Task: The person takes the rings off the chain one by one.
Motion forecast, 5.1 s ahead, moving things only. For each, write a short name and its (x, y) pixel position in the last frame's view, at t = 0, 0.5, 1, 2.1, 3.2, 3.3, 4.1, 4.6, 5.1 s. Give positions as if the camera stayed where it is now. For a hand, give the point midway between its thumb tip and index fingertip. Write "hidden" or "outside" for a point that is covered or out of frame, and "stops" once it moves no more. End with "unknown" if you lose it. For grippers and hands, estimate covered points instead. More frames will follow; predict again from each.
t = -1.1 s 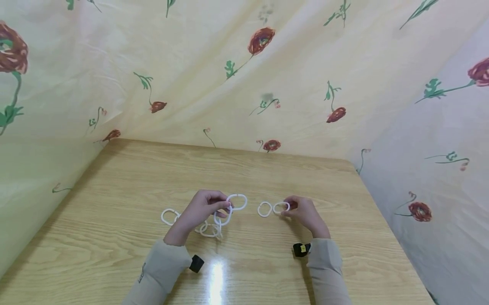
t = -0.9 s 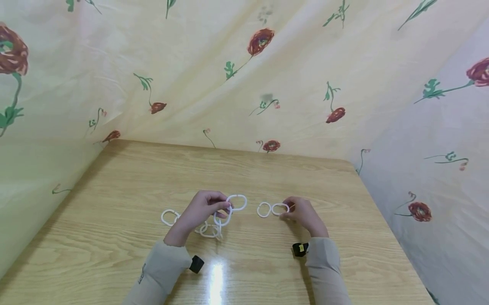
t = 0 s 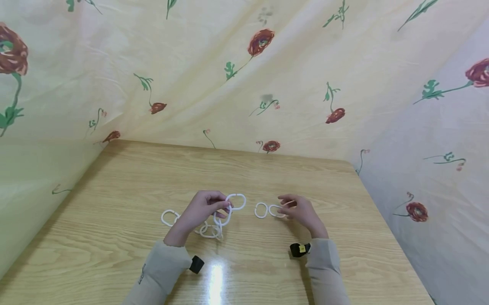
white plastic ring: (236, 202) (236, 201) (236, 201) (234, 197) (236, 198) (237, 198) (239, 196) (241, 192) (246, 188)
white plastic ring: (222, 215) (223, 215) (223, 214) (222, 212) (225, 212) (225, 212) (229, 210) (232, 204) (233, 198)
right hand: (286, 204) (273, 196) (259, 194) (246, 199) (247, 198) (247, 199) (249, 197) (253, 193) (257, 190)

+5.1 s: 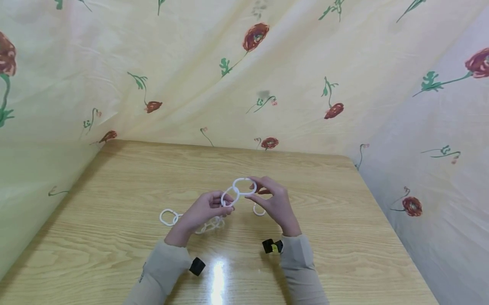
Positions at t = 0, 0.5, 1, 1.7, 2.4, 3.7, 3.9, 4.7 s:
white plastic ring: (244, 186) (247, 185) (247, 186) (247, 188) (244, 192) (237, 203) stops
left hand: (240, 206) (236, 198) (233, 194) (228, 191) (229, 193) (233, 199) stops
right hand: (255, 188) (258, 186) (257, 187) (257, 188) (255, 192) (247, 203) stops

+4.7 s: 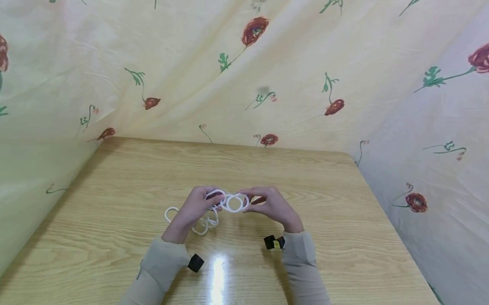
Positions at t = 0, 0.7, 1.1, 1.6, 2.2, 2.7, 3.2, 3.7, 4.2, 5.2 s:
white plastic ring: (238, 202) (239, 205) (239, 205) (237, 200) (237, 198) (237, 198) (236, 199) (238, 198) (243, 197) (277, 196)
white plastic ring: (231, 203) (231, 205) (231, 205) (230, 200) (229, 197) stops
right hand: (248, 203) (248, 206) (247, 206) (248, 202) (248, 200) (247, 200) (246, 202) (249, 200) (253, 200) (287, 197)

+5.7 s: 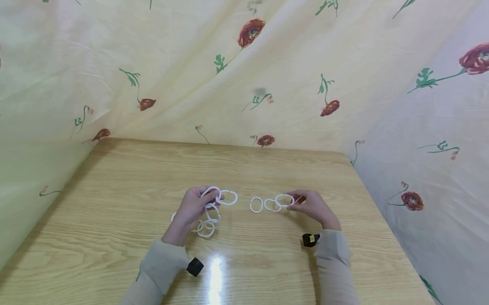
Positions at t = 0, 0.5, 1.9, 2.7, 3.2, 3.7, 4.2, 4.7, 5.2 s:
white plastic ring: (227, 197) (226, 198) (227, 199) (230, 201) (231, 199) (232, 198) (237, 195) (241, 193) (245, 195)
right hand: (295, 202) (299, 207) (297, 201) (281, 192) (264, 197) (250, 203) (251, 197) (256, 192) (258, 191)

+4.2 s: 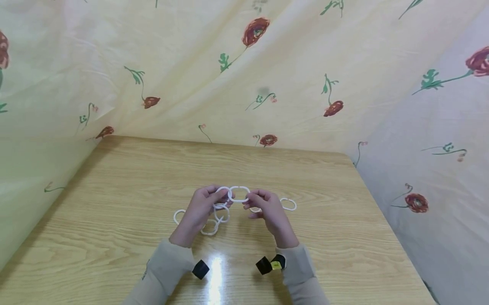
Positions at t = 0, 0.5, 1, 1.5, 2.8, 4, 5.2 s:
white plastic ring: (239, 194) (244, 192) (247, 194) (244, 198) (243, 201) (250, 193) (303, 193)
right hand: (254, 197) (258, 191) (260, 190) (257, 194) (256, 196) (264, 190) (318, 191)

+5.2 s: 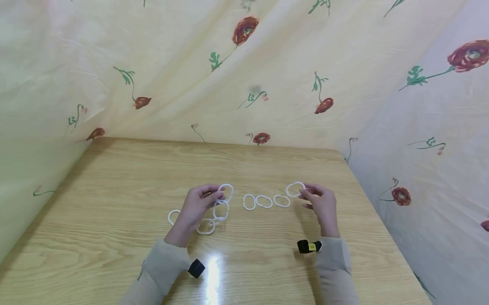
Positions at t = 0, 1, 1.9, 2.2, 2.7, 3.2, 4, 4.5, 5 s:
white plastic ring: (296, 189) (301, 202) (285, 205) (283, 206) stops
left hand: (230, 192) (230, 192) (230, 192) (230, 193) (230, 193) (230, 193) (234, 194) (236, 198) (236, 200)
right hand: (311, 187) (315, 200) (298, 204) (296, 206) (294, 200) (282, 193) (245, 191) (240, 196) (239, 196)

